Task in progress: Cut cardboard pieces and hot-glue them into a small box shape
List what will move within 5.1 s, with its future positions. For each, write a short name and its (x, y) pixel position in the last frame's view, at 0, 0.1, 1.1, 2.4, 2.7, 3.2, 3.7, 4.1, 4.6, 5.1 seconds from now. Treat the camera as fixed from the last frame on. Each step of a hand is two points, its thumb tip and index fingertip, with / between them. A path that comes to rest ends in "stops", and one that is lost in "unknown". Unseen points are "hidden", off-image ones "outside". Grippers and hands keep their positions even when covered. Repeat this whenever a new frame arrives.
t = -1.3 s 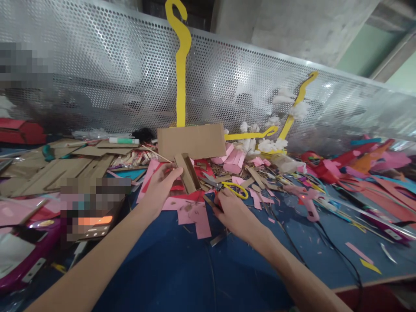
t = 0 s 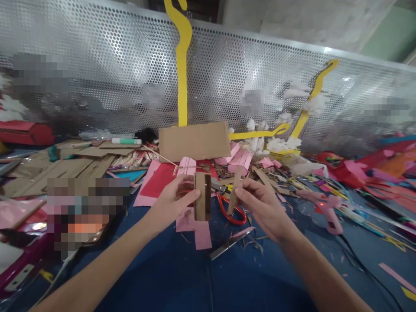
small cardboard box: (203, 197) (203, 197) (207, 205) (208, 207) (206, 203) (208, 200) (208, 201) (208, 202) (206, 196) (205, 196)
narrow cardboard strip: (234, 192) (223, 202) (216, 208) (216, 209) (215, 204) (215, 200) (215, 201) (215, 201) (213, 195) (212, 195)
left hand: (201, 190)/(198, 182) (203, 192)/(200, 184) (210, 197)/(208, 189) (210, 199)/(208, 189) (207, 194)/(204, 186) (209, 204)/(202, 182) (209, 205)/(204, 187) (210, 205)/(205, 187) (206, 197)/(201, 186) (210, 208)/(206, 194)
right hand: (235, 191)/(236, 194) (225, 200)/(228, 206) (218, 203)/(224, 213) stops

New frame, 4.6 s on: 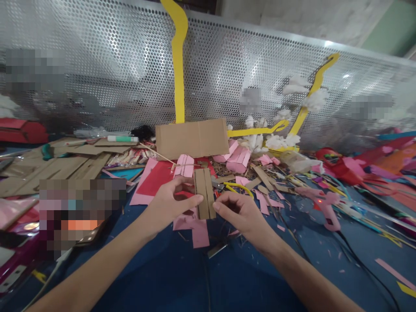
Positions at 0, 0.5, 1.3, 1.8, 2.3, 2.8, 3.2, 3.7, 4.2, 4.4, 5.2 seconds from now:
narrow cardboard strip: (210, 193) (209, 193) (210, 190) (210, 190) (216, 191) (212, 195) (211, 195) (212, 198) (221, 195) (218, 200) (216, 202)
left hand: (203, 195)/(198, 184) (206, 206)/(203, 192) (206, 206)/(201, 193) (205, 206)/(200, 193) (205, 207)/(202, 193) (205, 211)/(202, 195) (207, 213)/(203, 196) (203, 215)/(202, 196) (204, 207)/(204, 192) (204, 207)/(205, 190) (205, 214)/(209, 197)
right hand: (214, 203)/(218, 212) (214, 203)/(219, 211) (215, 202)/(220, 211) (216, 201)/(218, 209) (217, 199)/(224, 210) (213, 203)/(219, 211) (213, 203)/(214, 201) (213, 202)/(216, 205) (219, 197)/(223, 202) (217, 201)/(223, 205) (216, 203)/(220, 208)

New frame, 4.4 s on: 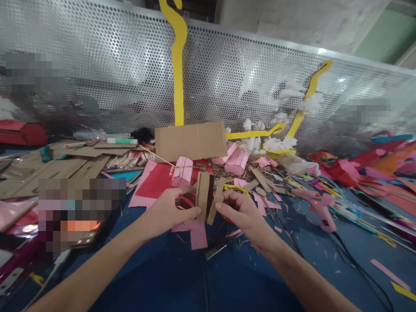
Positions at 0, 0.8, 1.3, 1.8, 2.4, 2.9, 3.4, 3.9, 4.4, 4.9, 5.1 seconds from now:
left hand: (203, 209)/(204, 192) (203, 216)/(207, 199) (204, 209)/(203, 196) (206, 209)/(204, 196) (204, 201)/(202, 192) stops

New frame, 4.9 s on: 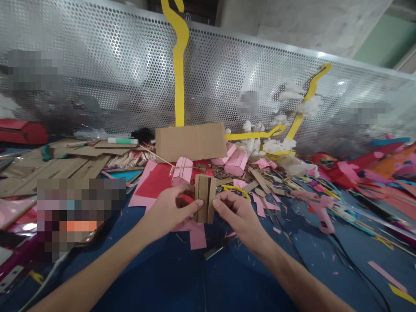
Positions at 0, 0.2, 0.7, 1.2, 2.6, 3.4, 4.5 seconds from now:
small cardboard box: (203, 198) (203, 200) (203, 200) (202, 199) (205, 202) (204, 200) (206, 211)
narrow cardboard strip: (212, 200) (210, 202) (209, 201) (207, 199) (214, 202) (212, 201) (213, 213)
left hand: (203, 200)/(200, 194) (203, 202)/(201, 195) (204, 204)/(200, 198) (202, 202)/(199, 196) (207, 201)/(206, 197) (204, 202)/(203, 198) (208, 205)/(208, 200)

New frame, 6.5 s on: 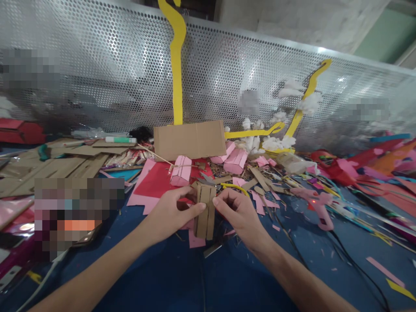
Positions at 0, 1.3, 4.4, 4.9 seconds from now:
small cardboard box: (203, 211) (199, 195) (197, 189) (193, 186)
narrow cardboard strip: (211, 212) (205, 193) (204, 188) (200, 184)
pink hot glue gun: (315, 200) (315, 200) hidden (238, 176)
left hand: (205, 204)/(204, 200) (198, 190)/(194, 188) (195, 186)/(194, 182) (191, 183)/(190, 181)

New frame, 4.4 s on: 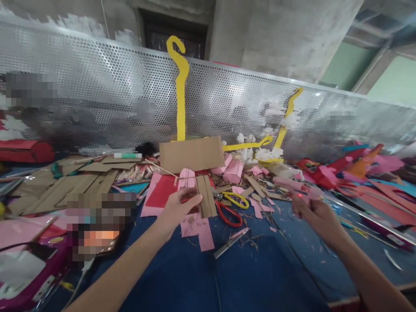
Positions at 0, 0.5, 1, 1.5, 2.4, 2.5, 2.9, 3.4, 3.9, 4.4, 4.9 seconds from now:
small cardboard box: (205, 197) (201, 194) (202, 195) (205, 196) (205, 196) (205, 196) (205, 197) (207, 199) (207, 201) (209, 204) (209, 205)
narrow cardboard strip: (211, 196) (207, 192) (207, 193) (210, 194) (211, 195) (211, 195) (211, 196) (212, 199) (213, 200) (216, 204) (216, 205)
pink hot glue gun: hidden (238, 184) (239, 196) (240, 195) (239, 195) (239, 195) (239, 194) (239, 193) (240, 193) (243, 190) (244, 189)
left hand: (204, 195)/(202, 191) (200, 193)/(197, 191) (200, 193)/(196, 190) (203, 195)/(198, 191) (203, 197)/(199, 190) (204, 197)/(199, 190) (204, 197)/(199, 190) (207, 199)/(202, 195) (207, 201)/(203, 196) (208, 205)/(206, 199) (209, 205)/(207, 198)

